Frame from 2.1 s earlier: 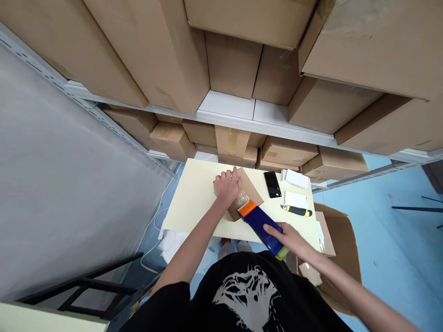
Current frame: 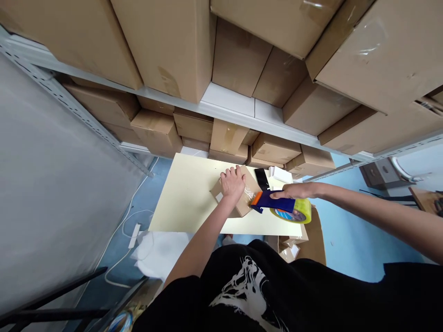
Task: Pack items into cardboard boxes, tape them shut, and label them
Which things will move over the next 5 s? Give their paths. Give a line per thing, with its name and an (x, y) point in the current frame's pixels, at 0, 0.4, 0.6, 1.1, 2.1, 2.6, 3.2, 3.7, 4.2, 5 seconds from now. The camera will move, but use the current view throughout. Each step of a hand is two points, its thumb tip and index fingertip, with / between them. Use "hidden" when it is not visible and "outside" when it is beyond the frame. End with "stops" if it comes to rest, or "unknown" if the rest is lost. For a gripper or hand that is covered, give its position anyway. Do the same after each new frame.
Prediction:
blue and orange tape dispenser: (280, 205) (285, 209) (285, 204) (344, 280) (328, 242) (317, 236) (308, 213) (297, 213) (280, 213) (278, 214)
small taped cardboard box: (236, 192) (242, 193) (242, 193) (244, 192) (251, 186) stops
left hand: (245, 175)/(239, 166) (254, 181)/(259, 174) (261, 185)/(261, 173) (257, 178)/(255, 167) (319, 208)/(317, 218) (315, 197)/(309, 204) (321, 226)/(319, 211) (301, 239)/(302, 235) (265, 199)/(263, 186) unknown
right hand: (270, 198)/(283, 210) (268, 197)/(284, 209) (265, 197)/(279, 203) (326, 254)/(346, 266) (352, 253)/(345, 257) (329, 239)/(328, 251) (319, 224)/(315, 234) (302, 219)/(295, 217) (281, 221)/(280, 213) (266, 176)/(254, 179)

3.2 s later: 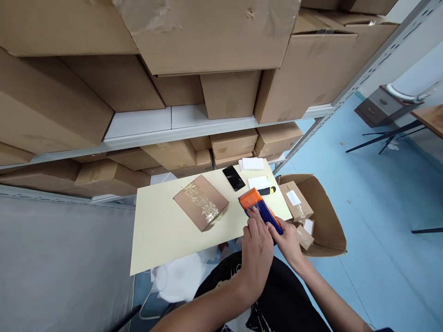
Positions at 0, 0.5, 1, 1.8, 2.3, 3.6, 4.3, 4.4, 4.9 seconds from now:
small taped cardboard box: (201, 202) (201, 202) (201, 202) (198, 201) (183, 205) (198, 212) stops
left hand: (262, 228)/(261, 210) (265, 239)/(269, 232) (202, 218)/(195, 206) unknown
right hand: (266, 223)/(271, 232) (269, 212)/(266, 211) (260, 216)/(259, 207) (211, 186)/(209, 190) (197, 171)/(194, 183) (254, 185)/(251, 179) (264, 181)/(266, 180) (262, 181)/(266, 179) (264, 173)/(261, 173)

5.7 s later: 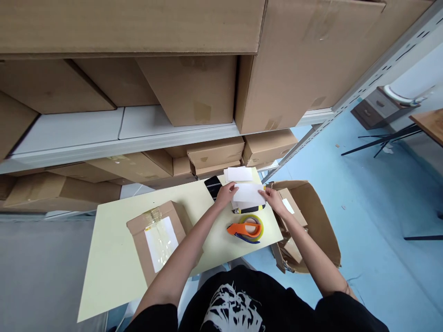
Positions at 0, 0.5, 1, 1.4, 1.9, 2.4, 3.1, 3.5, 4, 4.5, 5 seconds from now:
white shipping label: (246, 192) (218, 199) (217, 194) (221, 201) (215, 215) (168, 225) (104, 283) (92, 302) (71, 306) (76, 291) (128, 227)
folded strip of white labels: (248, 197) (246, 201) (240, 201) (240, 203) (246, 194) (237, 203) stops
left hand: (237, 188)/(238, 189) (209, 192)/(209, 194) (228, 201)/(233, 192) (228, 198)/(226, 201) (216, 198)/(214, 202) (155, 214)/(155, 212) (102, 271)/(110, 259) (80, 278)/(98, 267) (65, 275)/(84, 276) (67, 272)/(83, 270) (80, 260)/(89, 257)
right hand: (260, 189)/(260, 193) (240, 193)/(237, 194) (230, 195)/(232, 196) (230, 196)/(232, 197) (241, 183)/(243, 186) (210, 196)/(209, 194) (93, 267)/(78, 268) (81, 275)/(65, 278) (76, 275)/(72, 278) (73, 274)/(69, 276) (134, 218)/(142, 218)

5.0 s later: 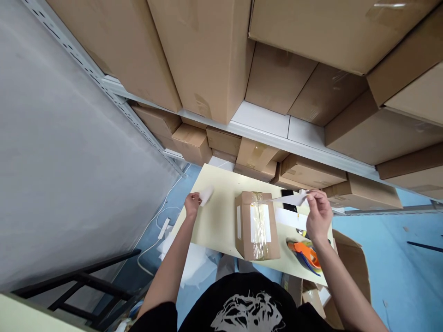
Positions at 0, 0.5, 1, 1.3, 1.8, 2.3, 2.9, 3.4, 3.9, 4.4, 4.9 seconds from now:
white shipping label: (291, 198) (290, 214) (275, 223) (275, 230) (273, 229) (269, 232) (265, 224) (261, 222) (260, 221) stops
curled label backing paper: (206, 196) (214, 188) (212, 191) (221, 203) stops
left hand: (199, 193)/(201, 193) (215, 194)/(213, 190) (211, 200)/(207, 192) (208, 199)/(210, 199) (229, 200)/(232, 202) (257, 227)/(256, 232) (257, 221)/(256, 228) (253, 220)/(253, 225) (251, 219)/(250, 222) (254, 221)/(248, 221) (255, 225)/(260, 208)
right hand: (306, 196)/(305, 198) (305, 205)/(304, 208) (276, 212)/(276, 217) (274, 215)/(275, 220) (270, 211)/(270, 217) (263, 207)/(261, 208) (274, 224)/(275, 232) (271, 221)/(269, 226) (268, 221)/(268, 224) (266, 222)/(268, 223) (251, 221)/(255, 204)

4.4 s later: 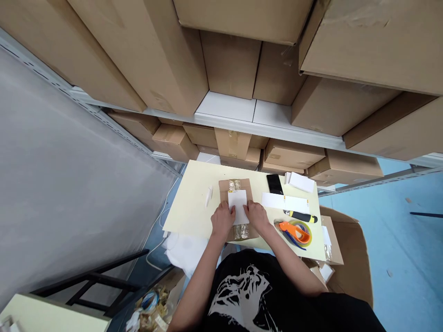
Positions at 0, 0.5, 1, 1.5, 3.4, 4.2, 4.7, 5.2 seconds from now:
small taped cardboard box: (237, 209) (237, 209) (237, 209) (240, 214) (360, 257) hidden hidden hidden
white shipping label: (238, 207) (238, 206) (238, 206) (240, 211) (358, 248) hidden hidden hidden
left hand: (233, 207)/(228, 207) (234, 210)/(238, 194) (232, 209)/(234, 195) (224, 186)/(225, 179) (289, 280)/(288, 274) outside outside unknown
right hand: (245, 206)/(248, 207) (229, 206)/(233, 191) (229, 216)/(233, 198) (262, 244)/(265, 229) (329, 287)/(327, 295) outside outside outside

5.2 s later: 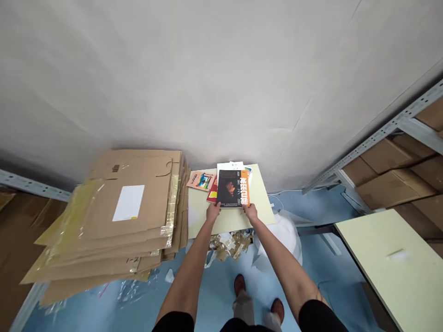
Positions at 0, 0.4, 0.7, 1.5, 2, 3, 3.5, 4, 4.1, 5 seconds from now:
black and orange magazine: (233, 188) (247, 199) (334, 240) (411, 266) (400, 267) (400, 267) hidden hidden hidden hidden
right hand: (243, 203)/(244, 204) (268, 204)/(267, 208) (380, 246)/(370, 250) (440, 276)/(440, 270) (412, 275)/(420, 270) unknown

